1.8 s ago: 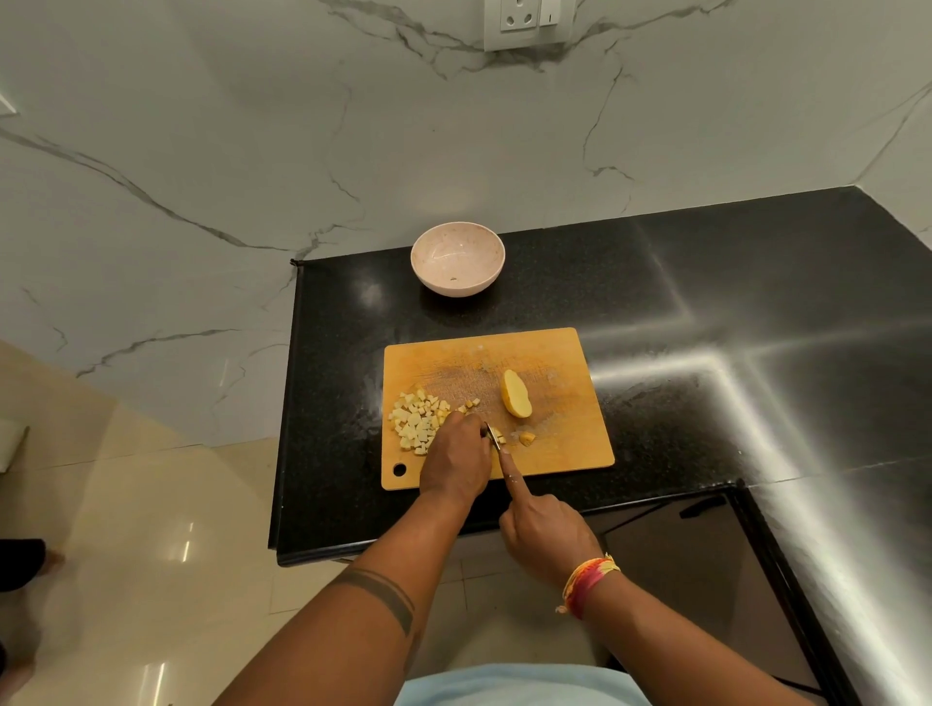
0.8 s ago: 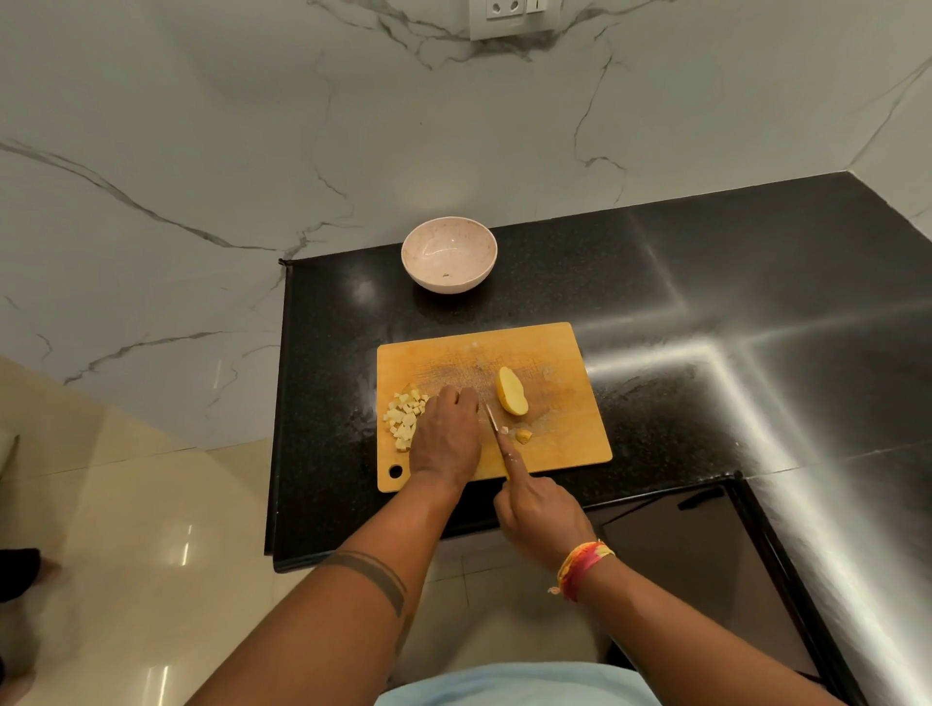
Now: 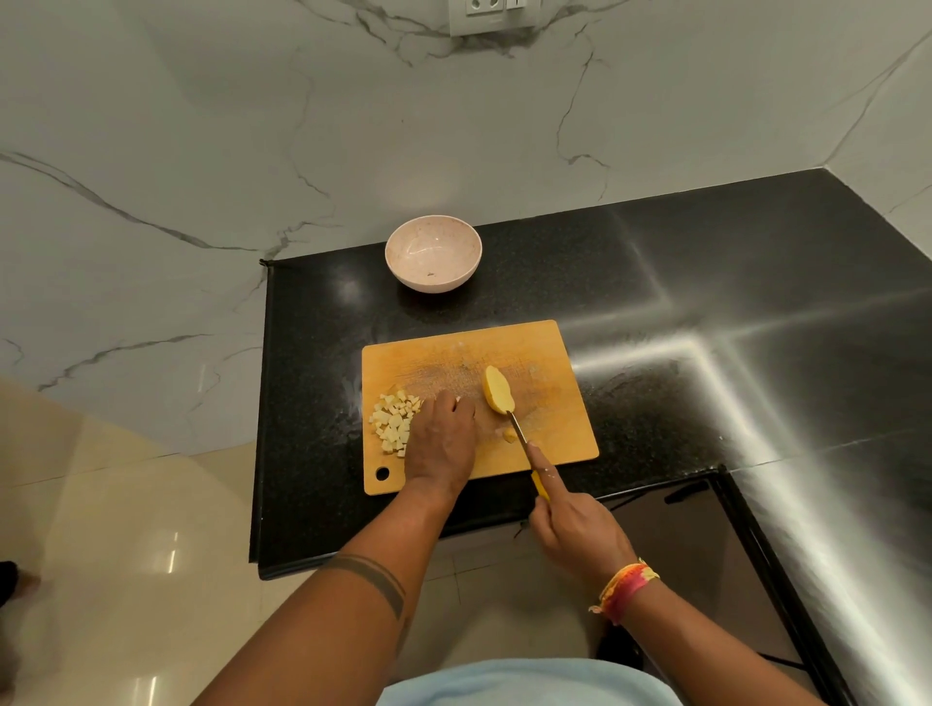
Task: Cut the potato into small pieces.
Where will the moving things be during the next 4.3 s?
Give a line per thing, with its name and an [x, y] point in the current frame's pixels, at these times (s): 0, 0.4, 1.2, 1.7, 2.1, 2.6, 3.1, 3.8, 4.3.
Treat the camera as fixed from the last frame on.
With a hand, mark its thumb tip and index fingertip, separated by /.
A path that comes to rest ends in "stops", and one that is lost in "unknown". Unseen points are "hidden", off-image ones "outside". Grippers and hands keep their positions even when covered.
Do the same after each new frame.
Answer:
yellow-handled knife: [524, 443] [532, 446] [500, 442] [506, 453] [528, 457] [513, 454] [503, 455] [502, 457] [489, 441]
small potato piece: [510, 434] [509, 432] [499, 436] [492, 439] [496, 434] [493, 434] [488, 436] [482, 436] hidden
left hand: [469, 419]/[468, 413] [516, 433]/[505, 422] [490, 435]/[489, 436] [494, 434]/[491, 431] [503, 431]/[491, 427] [483, 437]/[489, 424] [492, 437]/[486, 421] [479, 434]/[477, 426] [478, 429]/[477, 428]
right hand: [540, 505]/[541, 438] [545, 505]/[545, 440] [515, 513]/[515, 444] [523, 531]/[524, 460] [541, 523]/[543, 455] [524, 518]/[526, 451] [511, 522]/[517, 456] [514, 516]/[515, 452] [502, 509]/[504, 443]

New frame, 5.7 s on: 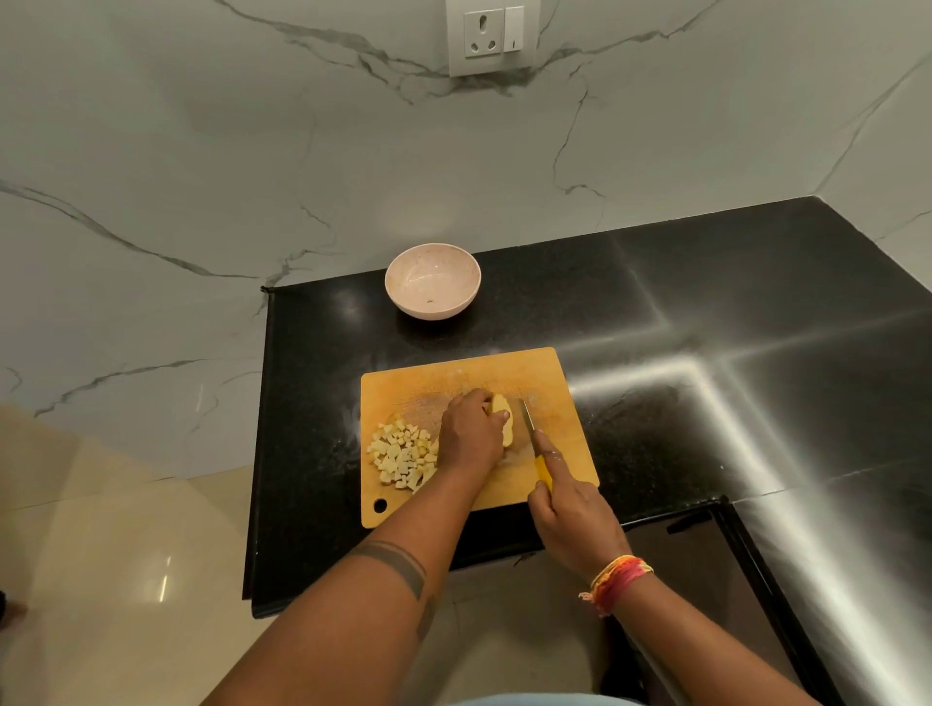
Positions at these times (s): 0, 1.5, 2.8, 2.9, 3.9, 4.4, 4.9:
yellow-handled knife: [533, 435] [526, 414] [530, 415] [526, 409] [539, 432] [517, 400] [536, 445]
left hand: [504, 407]/[494, 395] [509, 422]/[521, 412] [506, 422]/[516, 406] [504, 423]/[516, 410] [503, 419]/[514, 404] [505, 414]/[517, 408] [505, 418]/[512, 402]
right hand: [541, 488]/[542, 427] [536, 471]/[543, 416] [537, 475]/[542, 418] [534, 465]/[539, 411] [548, 493]/[553, 432] [520, 444]/[527, 402] [549, 516]/[554, 452]

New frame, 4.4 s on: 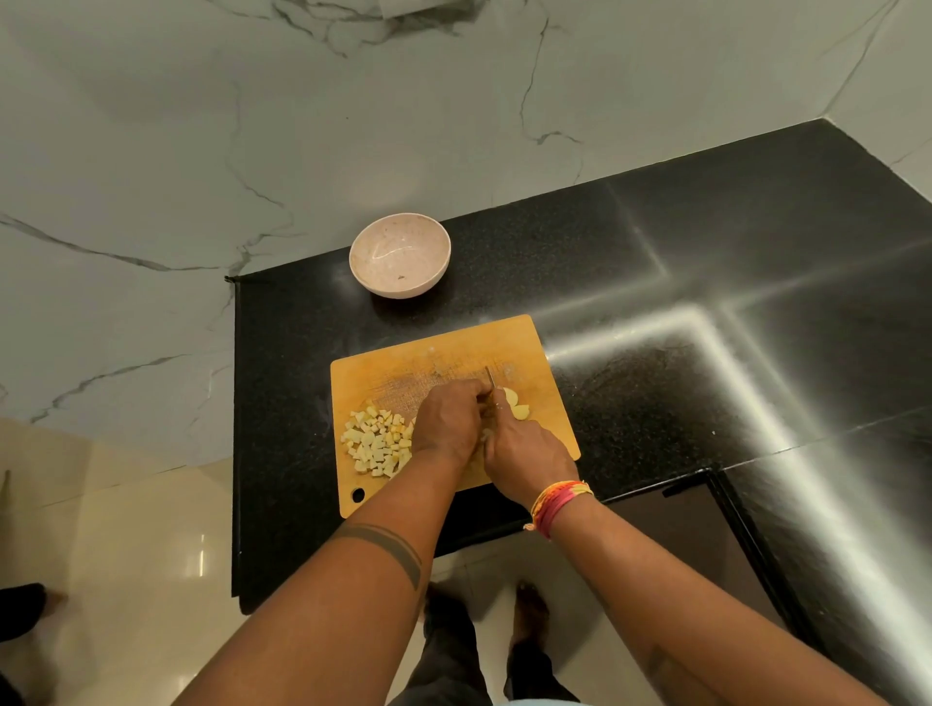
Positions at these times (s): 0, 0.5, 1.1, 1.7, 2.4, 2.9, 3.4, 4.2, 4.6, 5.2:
yellow-handled knife: [491, 381] [511, 428] [487, 383] [497, 408] [500, 420] [480, 401] [493, 423] [481, 411] [487, 418] [467, 393]
left hand: [479, 396]/[492, 388] [480, 400]/[488, 382] [477, 395]/[490, 392] [472, 403]/[483, 395] [472, 405]/[477, 396] [469, 404]/[478, 396] stops
right hand: [495, 428]/[502, 381] [527, 501]/[531, 434] [492, 431]/[498, 382] [505, 471]/[507, 410] [509, 487]/[513, 420] [492, 459]/[492, 403] [506, 491]/[507, 426] [490, 473]/[490, 413] [499, 482]/[499, 419] [479, 443]/[478, 394]

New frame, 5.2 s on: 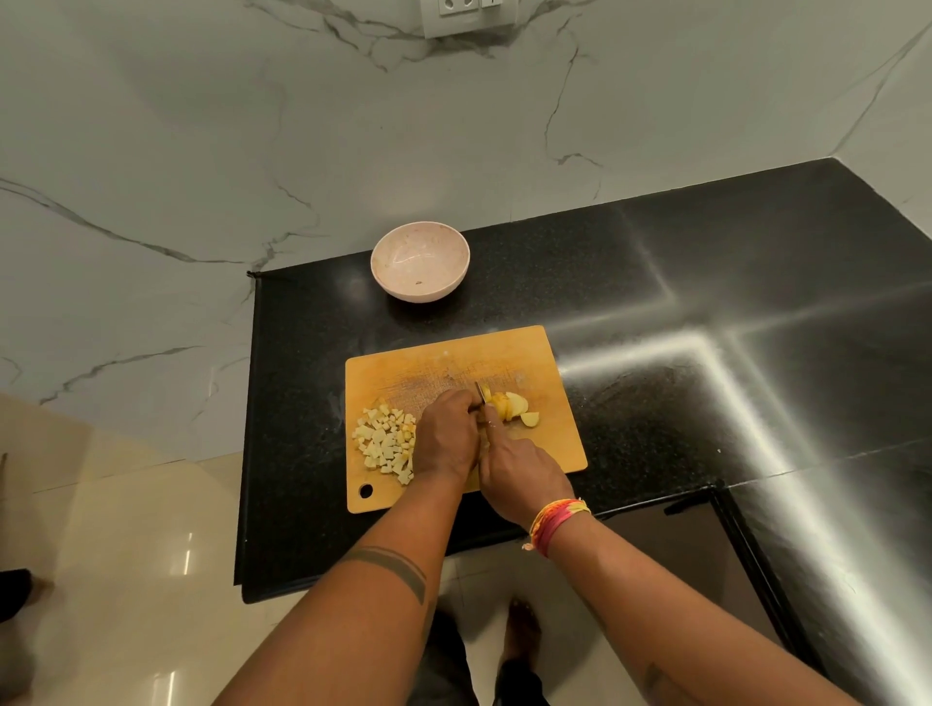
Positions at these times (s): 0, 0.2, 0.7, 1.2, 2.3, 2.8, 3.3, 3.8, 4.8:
yellow-handled knife: [481, 396] [481, 394] [502, 437] [508, 442] [500, 443] [484, 414] [488, 430] [503, 434] [487, 427]
left hand: [474, 406]/[483, 403] [473, 405]/[484, 401] [479, 415]/[483, 405] [479, 414]/[484, 397] [473, 415]/[480, 407] [468, 416]/[480, 409] [471, 414]/[477, 409] [484, 421]/[482, 409] [473, 426]/[476, 418]
right hand: [490, 445]/[491, 398] [491, 448]/[492, 397] [517, 505]/[517, 441] [525, 515]/[525, 447] [521, 513]/[516, 446] [506, 476]/[497, 417] [513, 496]/[504, 433] [525, 491]/[514, 432] [504, 489]/[503, 428]

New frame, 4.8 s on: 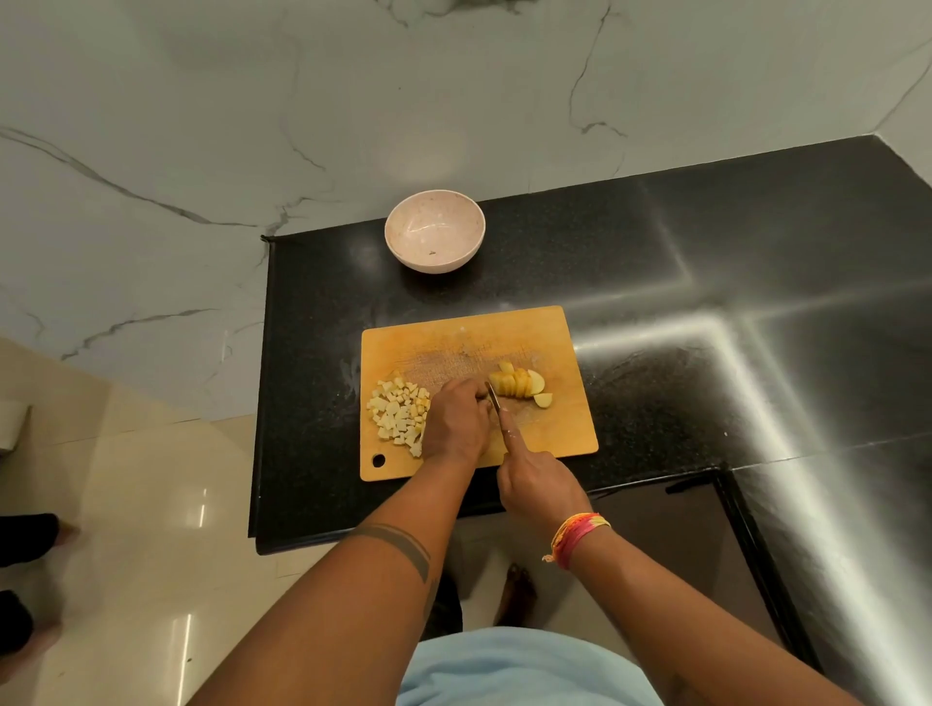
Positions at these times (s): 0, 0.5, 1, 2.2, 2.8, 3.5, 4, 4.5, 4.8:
yellow-handled knife: [495, 400] [516, 424] [524, 426] [501, 419] [502, 436] [485, 407] [518, 396] [521, 401] [517, 421]
potato slice: hidden hidden hidden hidden hidden hidden [497, 382] [500, 385] [501, 419]
left hand: [482, 398]/[485, 390] [494, 397]/[488, 384] [489, 406]/[499, 399] [483, 408]/[483, 400] [481, 405]/[481, 404] [473, 392]/[470, 384] [486, 381]/[490, 369] [494, 396]/[497, 386] [490, 417]/[501, 407]
right hand: [510, 461]/[511, 402] [531, 477]/[529, 419] [538, 477]/[534, 421] [515, 489]/[517, 425] [522, 511]/[522, 443] [501, 473]/[504, 412] [527, 456]/[531, 398] [530, 459]/[532, 398] [531, 482]/[531, 421]

